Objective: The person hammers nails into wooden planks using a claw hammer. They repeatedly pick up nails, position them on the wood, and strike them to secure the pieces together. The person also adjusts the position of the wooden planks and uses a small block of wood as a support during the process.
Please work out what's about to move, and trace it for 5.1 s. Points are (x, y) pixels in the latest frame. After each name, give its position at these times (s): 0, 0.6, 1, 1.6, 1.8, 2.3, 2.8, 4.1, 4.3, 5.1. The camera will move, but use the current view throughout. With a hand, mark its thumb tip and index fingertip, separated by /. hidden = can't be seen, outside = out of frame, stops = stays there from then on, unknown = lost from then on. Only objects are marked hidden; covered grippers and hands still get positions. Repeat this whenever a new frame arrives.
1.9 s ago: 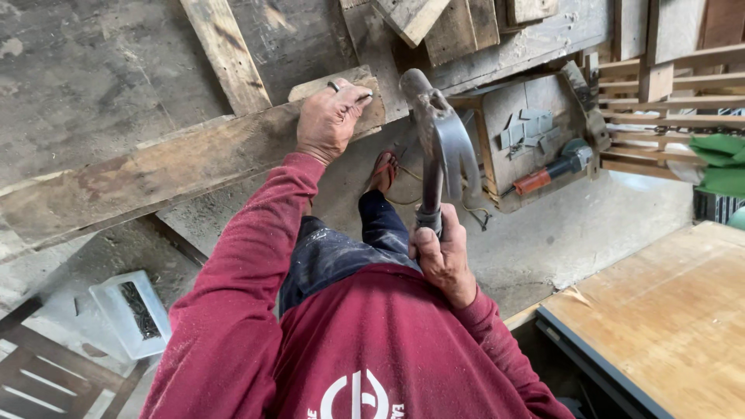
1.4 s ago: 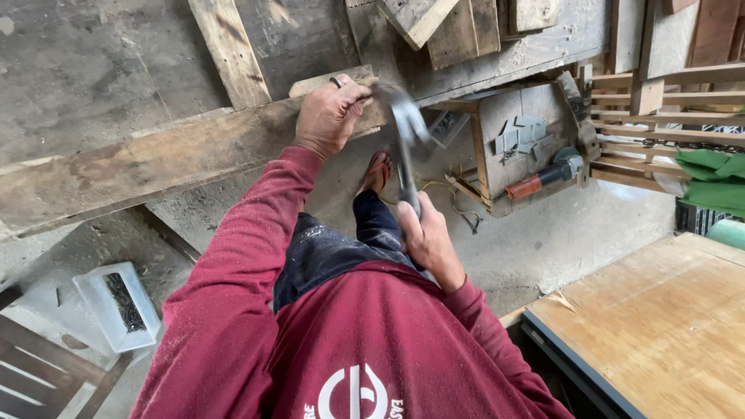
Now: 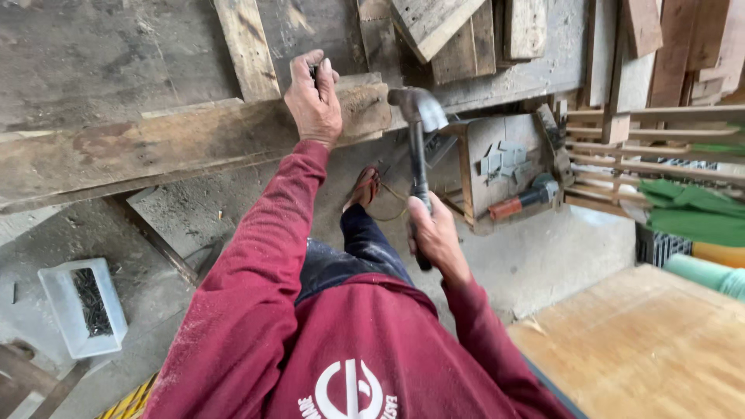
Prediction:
claw hammer: (418, 169) (490, 137) (412, 164) (407, 169) (402, 172) (398, 183) (380, 187) (631, 331) (366, 176) (354, 148)
bunch of dark nails: (314, 73) (316, 77) (316, 80) (303, 72) (317, 102) (324, 121) hidden (270, 80) (269, 73) hidden
left hand: (325, 62)/(320, 57) (324, 60)/(323, 56) (328, 62)/(322, 56) (319, 64)/(321, 65) (315, 78)/(319, 83) (346, 120)/(341, 115) (344, 126)/(343, 120) (279, 68)/(277, 67) (276, 71)/(273, 59) (260, 168)/(261, 175)
right hand: (413, 197)/(413, 206) (470, 184)/(459, 193) (407, 188)/(404, 196) (410, 213)/(406, 218) (397, 212)/(396, 215) (394, 216)/(394, 220) (387, 224)/(391, 227) (520, 276)/(470, 224) (377, 208)/(381, 218) (365, 191)/(376, 181)

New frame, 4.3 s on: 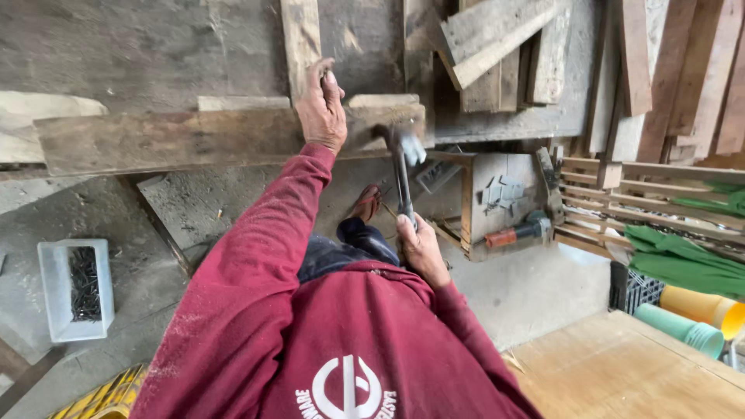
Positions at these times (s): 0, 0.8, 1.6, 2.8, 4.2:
claw hammer: (402, 184) (397, 155) (356, 93) (268, 88) (268, 88)
bunch of dark nails: (322, 79) hidden (217, 191) hidden hidden
long weathered wooden plank: (233, 137) (233, 137) (233, 137) (223, 153) (201, 155)
pale wooden block: (29, 120) (29, 120) (29, 120) (35, 145) (58, 139)
left hand: (330, 79)/(329, 67) (297, 164)/(293, 172) (222, 178)/(213, 185) outside/(13, 171) (19, 224)/outside
right hand: (402, 216)/(402, 227) (394, 199)/(402, 192) (365, 128)/(364, 97) (134, 196)/(106, 159) (141, 197)/(149, 176)

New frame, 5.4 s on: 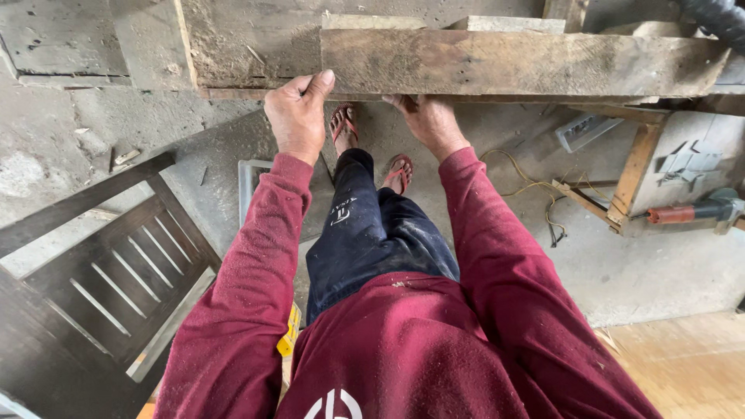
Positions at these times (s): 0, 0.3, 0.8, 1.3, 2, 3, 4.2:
claw hammer: (712, 16) (712, 16) (712, 16) (712, 16) (712, 16) outside (474, 114)
bunch of dark nails: hidden hidden hidden hidden (437, 61) (417, 36) hidden
pale wooden block: (372, 22) (375, 24) (374, 17) (383, 9) stops
left hand: (331, 75)/(325, 78) (333, 76)/(328, 77) (332, 67)/(325, 74) (341, 57)/(331, 62) (419, 31)/(433, 20) (443, 24)/(436, 18) (421, 33)/(419, 23)
right hand: (388, 100)/(407, 90) (390, 100)/(412, 84) (395, 94)/(413, 95) (410, 138)/(430, 102) (463, 76)/(469, 67) (669, 2)/outside (468, 173)/(475, 169)

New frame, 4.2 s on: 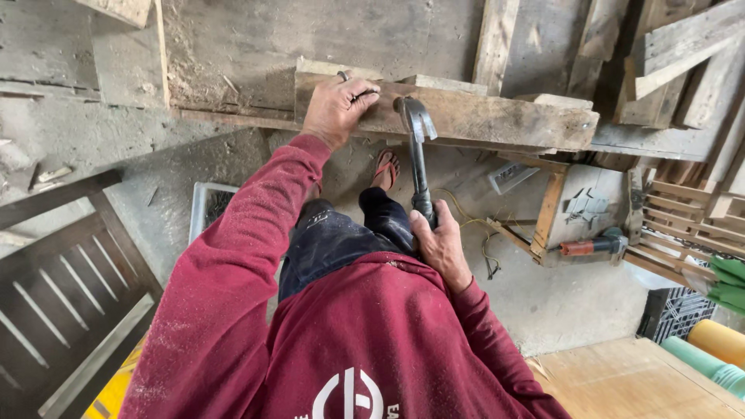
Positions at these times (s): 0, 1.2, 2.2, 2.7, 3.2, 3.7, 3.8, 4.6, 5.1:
claw hammer: (419, 165) (447, 157) (479, 185) (406, 162) (409, 161) (388, 161) (384, 162) (424, 131) (396, 85)
bunch of dark nails: hidden (306, 53) (308, 54) (300, 54) (269, 137) (279, 107) (288, 102) (261, 69) (272, 96)
left hand: (377, 95)/(375, 88) (312, 38)/(311, 37) (313, 37)/(303, 24) (318, 37)/(310, 45) (250, 106)/(259, 111) (295, 95)/(294, 94) (301, 88)/(293, 85) (266, 56)/(273, 70) (287, 83)/(288, 94)
right hand: (414, 213)/(420, 210) (429, 197)/(420, 201) (415, 182)/(414, 190) (411, 191)/(413, 198) (410, 194)/(410, 203) (390, 191)/(392, 194) (385, 191)/(388, 197) (405, 197)/(400, 185) (408, 126)/(404, 141)

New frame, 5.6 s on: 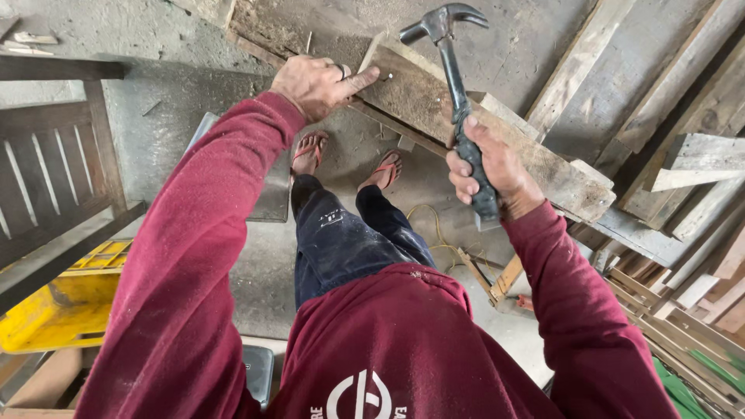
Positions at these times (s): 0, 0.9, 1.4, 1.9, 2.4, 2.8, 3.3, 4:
claw hammer: (460, 107) (446, 147) (636, 246) (658, 259) (686, 270) (407, 136) (633, 129) (650, 128)
bunch of dark nails: (320, 60) (292, 49) (312, 35) hidden hidden hidden (475, 91) hidden
left hand: (354, 101)/(381, 71) (317, 30)/(312, 36) (319, 28)/(315, 38) (306, 32)/(308, 44) (304, 33)/(294, 40) (308, 34)/(291, 26) (502, 87)/(476, 104) (460, 157)/(490, 92)
right hand: (476, 115)/(451, 129) (425, 192)/(430, 188) (511, 224)/(481, 197) (528, 222)/(489, 183) (537, 203)/(491, 179) (409, 179)/(404, 182) (606, 159)/(628, 155) (503, 215)/(517, 202)

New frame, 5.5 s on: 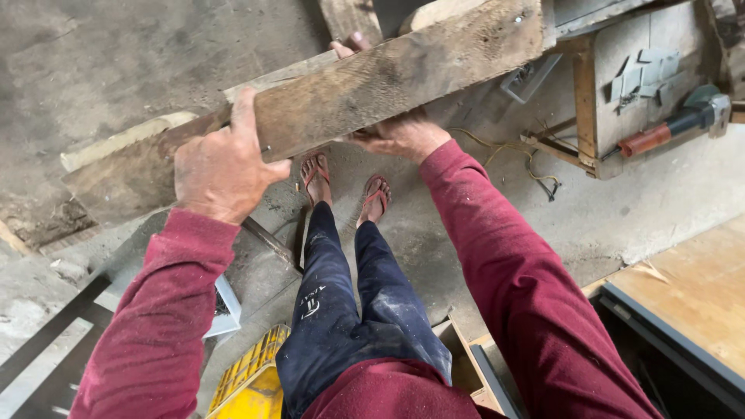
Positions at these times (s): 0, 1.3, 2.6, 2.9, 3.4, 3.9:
bunch of dark nails: hidden (174, 127) hidden hidden (179, 123) (187, 110)
long weathered wooden plank: (326, 107) (317, 131) (318, 111) (317, 114) (314, 118) (302, 121)
pale wooden block: (285, 74) (286, 88) (290, 78) (291, 79) (307, 70) (307, 70)
left hand: (290, 165)/(245, 86) (206, 107)/(196, 98) (309, 164)/(259, 84) (308, 164)/(259, 82) (194, 91)/(181, 79) (198, 90)/(192, 90)
right hand: (337, 137)/(341, 54) (325, 218)/(346, 176) (339, 144)/(368, 105) (339, 150)/(352, 91) (318, 228)/(321, 187) (248, 214)/(250, 177)

